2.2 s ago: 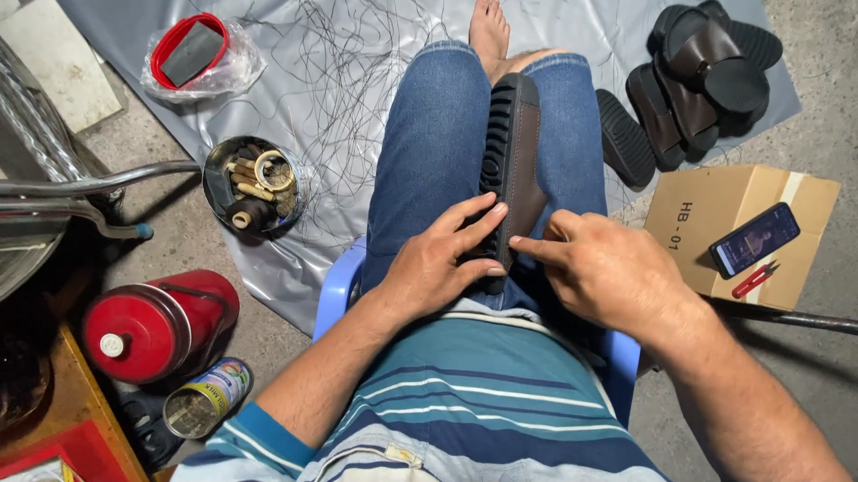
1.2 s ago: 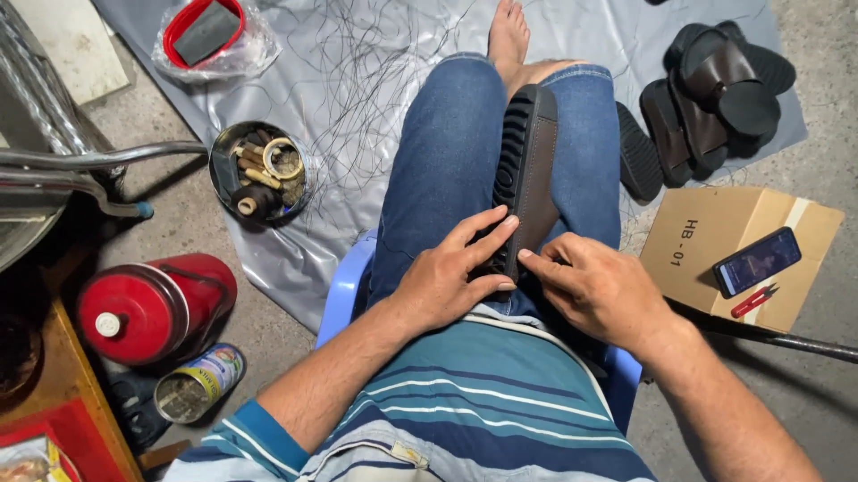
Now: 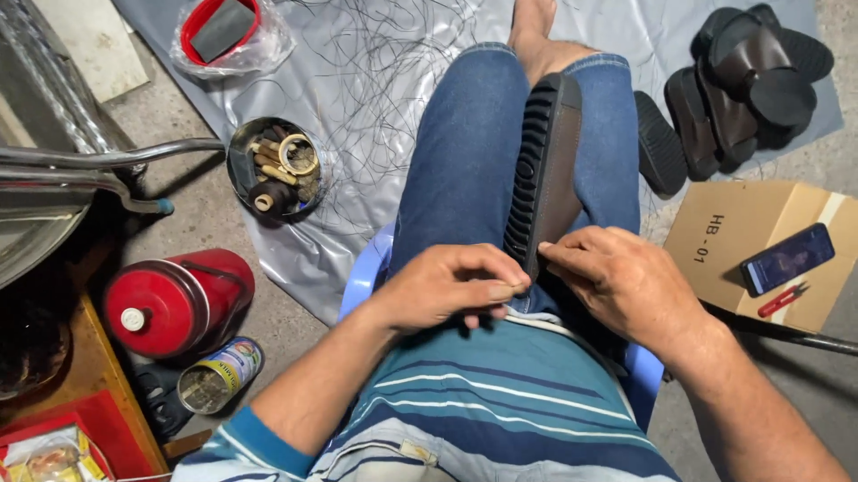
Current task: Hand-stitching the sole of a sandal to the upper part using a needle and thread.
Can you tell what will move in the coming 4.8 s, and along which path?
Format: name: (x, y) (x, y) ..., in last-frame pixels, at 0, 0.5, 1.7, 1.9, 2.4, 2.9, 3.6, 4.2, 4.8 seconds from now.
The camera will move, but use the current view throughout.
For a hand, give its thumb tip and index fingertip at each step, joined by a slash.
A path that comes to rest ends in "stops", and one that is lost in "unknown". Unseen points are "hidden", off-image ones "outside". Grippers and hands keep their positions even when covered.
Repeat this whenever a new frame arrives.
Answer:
brown sandal with black ribbed sole: (543, 179) (546, 186) (572, 193) (570, 195) (558, 192) (560, 186) stops
stitching awl needle: hidden hidden hidden hidden (567, 245) (590, 248) (548, 249) hidden hidden
left hand: (506, 290)/(517, 281) (494, 265)/(544, 233) (541, 287)/(550, 280) (536, 289)/(547, 283) (514, 298)/(523, 296) (523, 268)/(534, 238) (491, 244)/(506, 204) (535, 264)/(544, 201) (542, 272)/(550, 211)
right hand: (559, 267)/(542, 254) (589, 284)/(565, 255) (624, 293)/(599, 279) outside (560, 246)/(560, 241) (555, 238)/(557, 236) (587, 266)/(557, 247) (588, 269)/(550, 246) (562, 258)/(558, 246)

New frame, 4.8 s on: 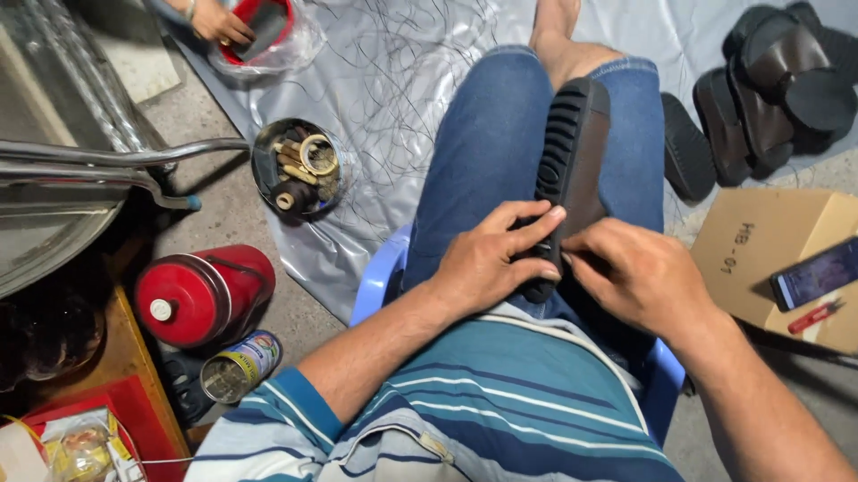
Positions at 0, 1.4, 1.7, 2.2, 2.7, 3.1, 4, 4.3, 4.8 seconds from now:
brown sandal with black ribbed sole: (568, 185) (556, 189) (563, 185) (556, 197) (556, 198) (559, 191) (563, 197) stops
stitching awl needle: hidden (624, 225) (628, 240) hidden hidden hidden (599, 241) (602, 254) (566, 255)
left hand: (553, 272)/(562, 211) (554, 274)/(565, 227) (567, 264)/(570, 258) (545, 264)/(554, 256) (544, 281)/(550, 273) (543, 281)/(548, 269) (515, 304)/(537, 274) (524, 269)/(542, 239) (442, 204)/(435, 168)
right hand: (573, 259)/(569, 247) (674, 262)/(633, 220) (657, 274)/(627, 222) (585, 260)/(587, 274) (826, 220)/(820, 245) (581, 273)/(582, 243) (568, 229)/(567, 226) (571, 237)/(571, 235) (605, 273)/(578, 254)

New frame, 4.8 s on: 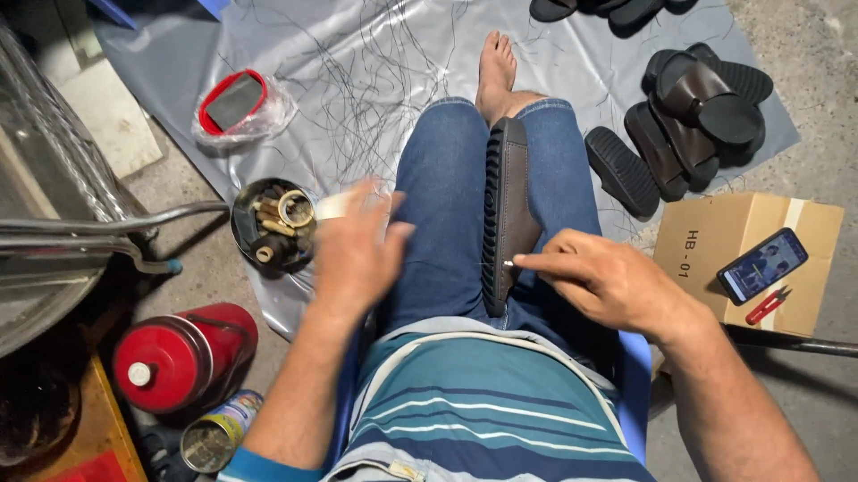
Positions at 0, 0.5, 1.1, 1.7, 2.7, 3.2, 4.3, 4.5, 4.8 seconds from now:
brown sandal with black ribbed sole: (505, 214) (503, 205) stops
left hand: (403, 233)/(394, 202) (492, 272)/(496, 215) (504, 272)/(506, 217) (455, 274)/(461, 268) (481, 272)/(513, 234) (486, 272)/(486, 229) (473, 258)/(461, 233) (487, 270)/(501, 233) (492, 260)/(512, 230)
right hand: (549, 275)/(524, 262) (549, 268)/(512, 252) (546, 270)/(518, 254) (527, 257)/(518, 250) (528, 267)/(515, 254) (556, 272)/(524, 251) (522, 262)/(512, 252) (520, 263)/(509, 253) (613, 263)/(571, 225)

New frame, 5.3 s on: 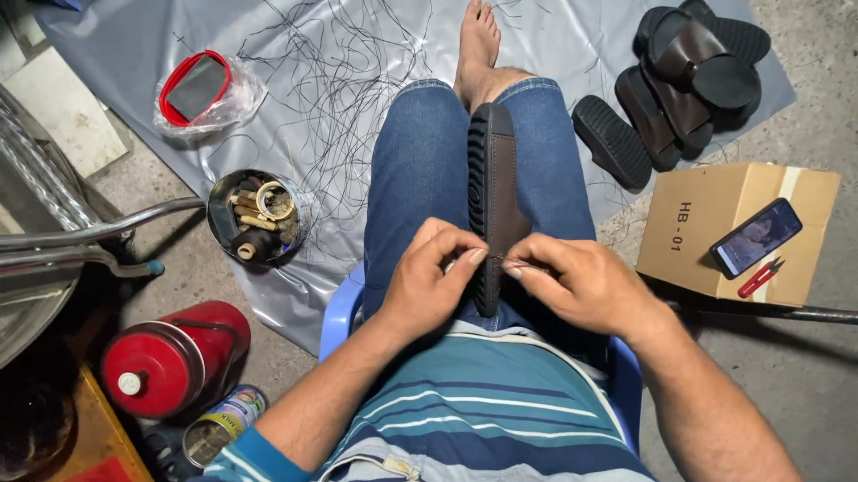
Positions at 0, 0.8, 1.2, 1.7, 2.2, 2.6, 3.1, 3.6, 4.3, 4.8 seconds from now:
brown sandal with black ribbed sole: (493, 205) (486, 211) (488, 215) (487, 208) (485, 208) (488, 204) (488, 200) (487, 191) stops
stitching awl needle: (523, 264) (530, 255) (534, 251) (537, 255) (493, 253) (496, 249) (495, 247) (494, 246) (490, 245) (551, 214)
black stitching thread: (496, 257) (470, 262) hidden hidden hidden hidden hidden (480, 255) (473, 245) (526, 226)
left hand: (481, 257)/(487, 254) (451, 283)/(457, 238) (446, 330)/(463, 310) (422, 270)/(442, 256) (474, 280)/(472, 233) (482, 277)/(478, 216) (487, 273)/(484, 217) (489, 270)/(479, 211) (458, 251)/(466, 235) (498, 271)/(502, 216)
right hand: (515, 273)/(514, 268) (548, 253)/(548, 224) (504, 241)/(499, 237) (522, 266)/(513, 248) (532, 264)/(502, 253) (537, 261)/(503, 251) (532, 266)/(503, 252) (509, 252)/(503, 243) (508, 263)/(499, 240) (604, 252)/(556, 212)

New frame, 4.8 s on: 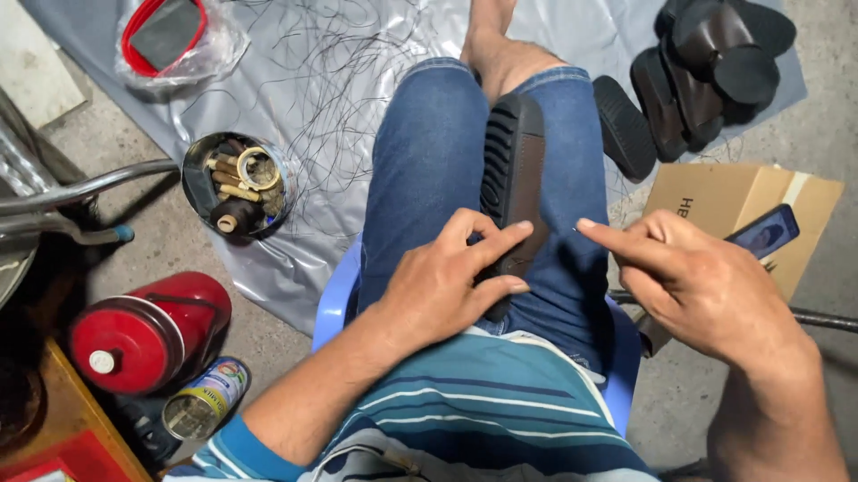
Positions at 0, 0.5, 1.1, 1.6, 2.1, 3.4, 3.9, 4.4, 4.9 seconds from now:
brown sandal with black ribbed sole: (512, 201) (540, 207) (538, 211) (495, 207) (425, 193) (540, 201) (527, 205) (524, 204) (518, 207)
stitching awl needle: (578, 229) (599, 263) (525, 284) (556, 276) (589, 268) hidden (527, 252) (524, 251) (520, 251)
black stitching thread: (550, 238) hidden hidden hidden hidden (445, 255) (462, 259) (480, 263) (500, 268)
left hand: (520, 289)/(528, 229) (522, 263)/(531, 248) (506, 300)/(514, 292) (467, 282)/(472, 280) (394, 279)/(400, 260) (321, 215)/(307, 207) (520, 288)/(510, 259) (510, 285)/(515, 260) (483, 281)/(489, 274)
right hand: (632, 276)/(584, 228) (559, 257)/(547, 251) (559, 272)/(549, 266) (809, 169)/(810, 151) (612, 268)/(595, 266) (616, 262)/(580, 228) (570, 266)/(535, 245) (564, 275)/(531, 245) (543, 264)/(531, 253)

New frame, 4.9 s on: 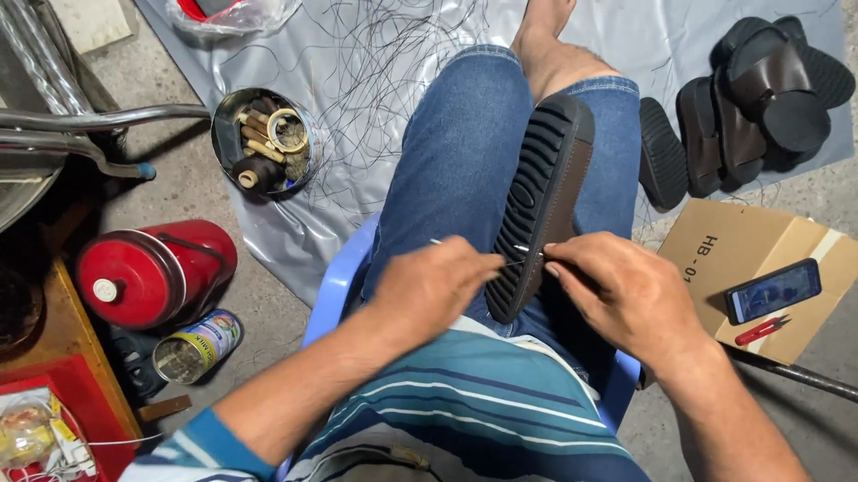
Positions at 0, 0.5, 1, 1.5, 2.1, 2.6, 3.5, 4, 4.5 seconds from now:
stitching awl needle: (535, 250) (535, 245) (601, 238) (610, 254) (594, 259) (581, 263) (545, 246) (539, 247) (538, 248)
black stitching thread: (511, 264) (512, 245) (574, 245) (554, 244) hidden hidden (458, 242) (437, 246) (416, 251)
left hand: (492, 274)/(498, 269) (497, 251)/(512, 217) (536, 283)/(548, 227) (538, 239)/(547, 236) (512, 290)/(525, 282) (499, 364)/(518, 380) (406, 189)/(408, 164) (520, 277)/(519, 253) (521, 279)/(527, 255)
right hand: (556, 267)/(546, 254) (551, 266)/(542, 249) (649, 284)/(609, 231) (572, 251)/(567, 254) outside (555, 249)/(552, 247) (594, 272)/(553, 241) (583, 272)/(544, 240) (573, 284)/(547, 240)

